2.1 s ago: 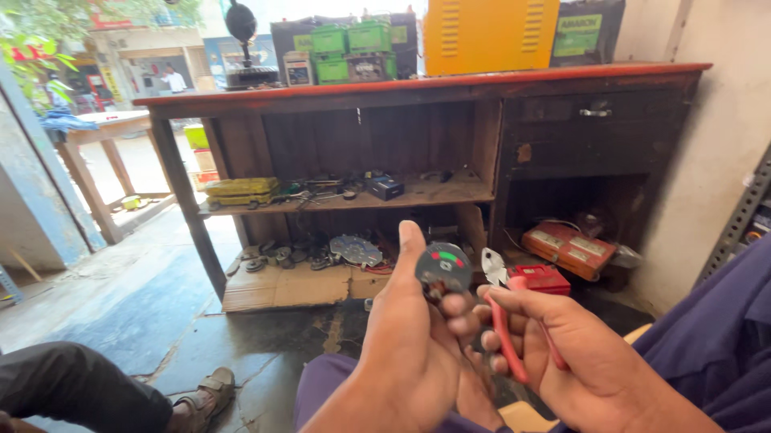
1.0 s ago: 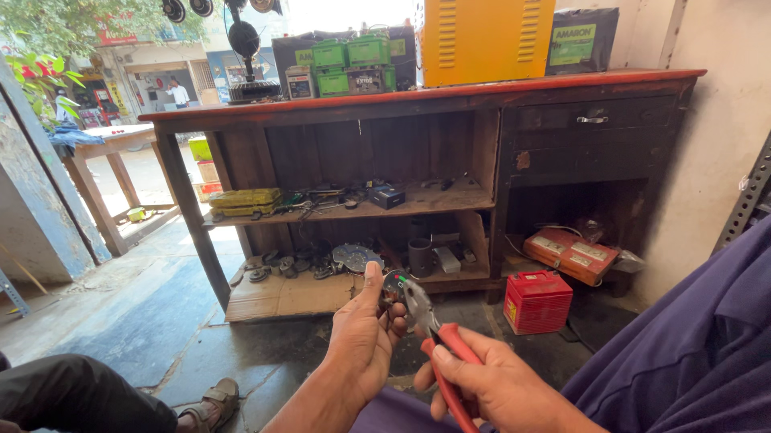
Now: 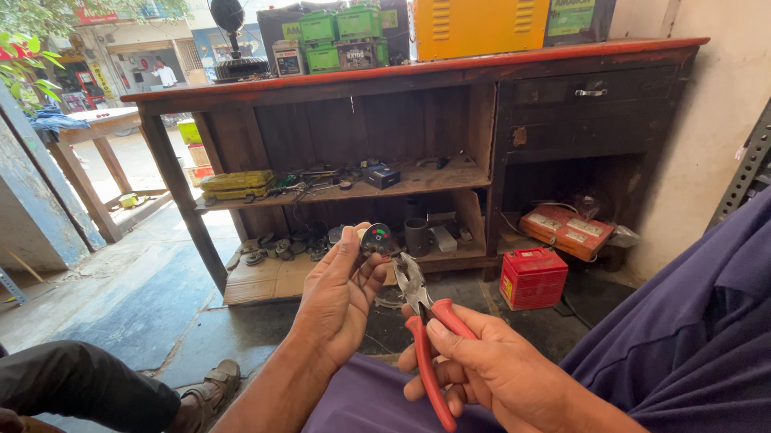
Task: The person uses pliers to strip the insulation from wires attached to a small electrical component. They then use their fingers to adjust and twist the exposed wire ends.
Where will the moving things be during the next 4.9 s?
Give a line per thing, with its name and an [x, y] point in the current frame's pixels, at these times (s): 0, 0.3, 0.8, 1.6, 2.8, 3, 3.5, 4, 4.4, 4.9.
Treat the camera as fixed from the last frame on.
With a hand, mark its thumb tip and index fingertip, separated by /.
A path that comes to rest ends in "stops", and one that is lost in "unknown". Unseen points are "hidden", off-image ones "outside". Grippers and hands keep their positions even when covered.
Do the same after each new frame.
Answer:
small round black gauge with red and green markings: [377, 241] [381, 239] [380, 236] [384, 243] [391, 251] stops
left hand: [345, 233]/[366, 233] [351, 231]/[367, 238] [353, 229]/[378, 224] [361, 230]/[386, 225] [369, 238]/[392, 235] [370, 240]/[393, 239] [367, 237]/[392, 236] stops
right hand: [434, 321]/[408, 325] [431, 313]/[409, 324] [430, 303]/[410, 326] [426, 307]/[409, 319] [430, 316]/[418, 331] [434, 315]/[421, 335] [430, 315]/[415, 331] [434, 315]/[421, 332] [436, 316]/[422, 329] [438, 320]/[432, 339]

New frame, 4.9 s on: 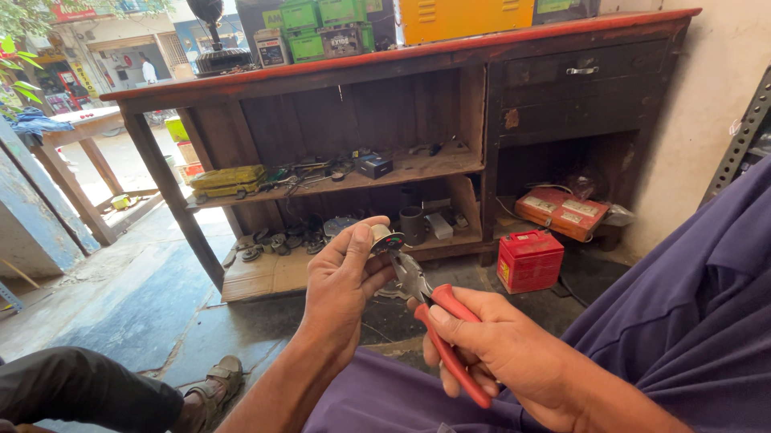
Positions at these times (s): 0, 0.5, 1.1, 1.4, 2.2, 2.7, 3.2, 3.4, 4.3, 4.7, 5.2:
small round black gauge with red and green markings: [385, 241] [387, 239] [388, 239] [388, 235] [383, 233] [381, 234] [382, 235] [382, 235] [370, 235] [377, 232] [377, 226]
red-handled pliers: [434, 308] [431, 307] [436, 307] [439, 305] [437, 305] [432, 301] [434, 301] [434, 301] [444, 277] [450, 267] [450, 267]
left hand: [363, 227]/[388, 223] [363, 226]/[388, 221] [366, 226]/[392, 222] [364, 221]/[390, 217] [358, 219]/[385, 214] [354, 221]/[382, 216] [355, 222]/[384, 217] [356, 223]/[384, 219] [342, 232]/[370, 236] [347, 224]/[367, 210] [350, 224]/[383, 231]
right hand: [433, 310]/[428, 330] [431, 306]/[419, 326] [436, 308]/[436, 347] [443, 310]/[433, 330] [434, 316]/[417, 319] [439, 300]/[408, 318] [440, 301]/[413, 317] [441, 300]/[417, 318] [435, 292]/[422, 277] [448, 296]/[439, 249] [451, 295]/[441, 246]

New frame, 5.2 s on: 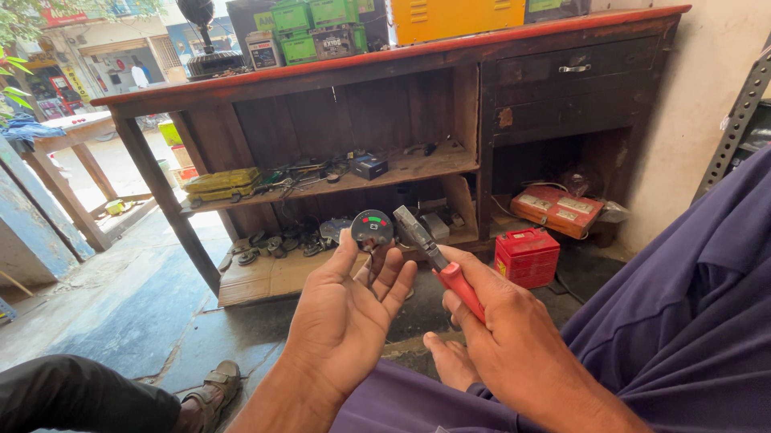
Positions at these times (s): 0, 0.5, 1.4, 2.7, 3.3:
small round black gauge with red and green markings: [371, 230] [366, 222] [377, 216] [377, 236] [376, 236]
red-handled pliers: [446, 269] [449, 266] [465, 259] [426, 305] [429, 307]
left hand: [344, 228]/[377, 234] [336, 224]/[371, 230] [345, 219]/[385, 226] [346, 228]/[377, 214] [344, 226]/[376, 214]
right hand: [447, 298]/[437, 248] [476, 298]/[440, 224] [495, 281]/[453, 221] [439, 290]/[403, 321] [437, 301]/[403, 323]

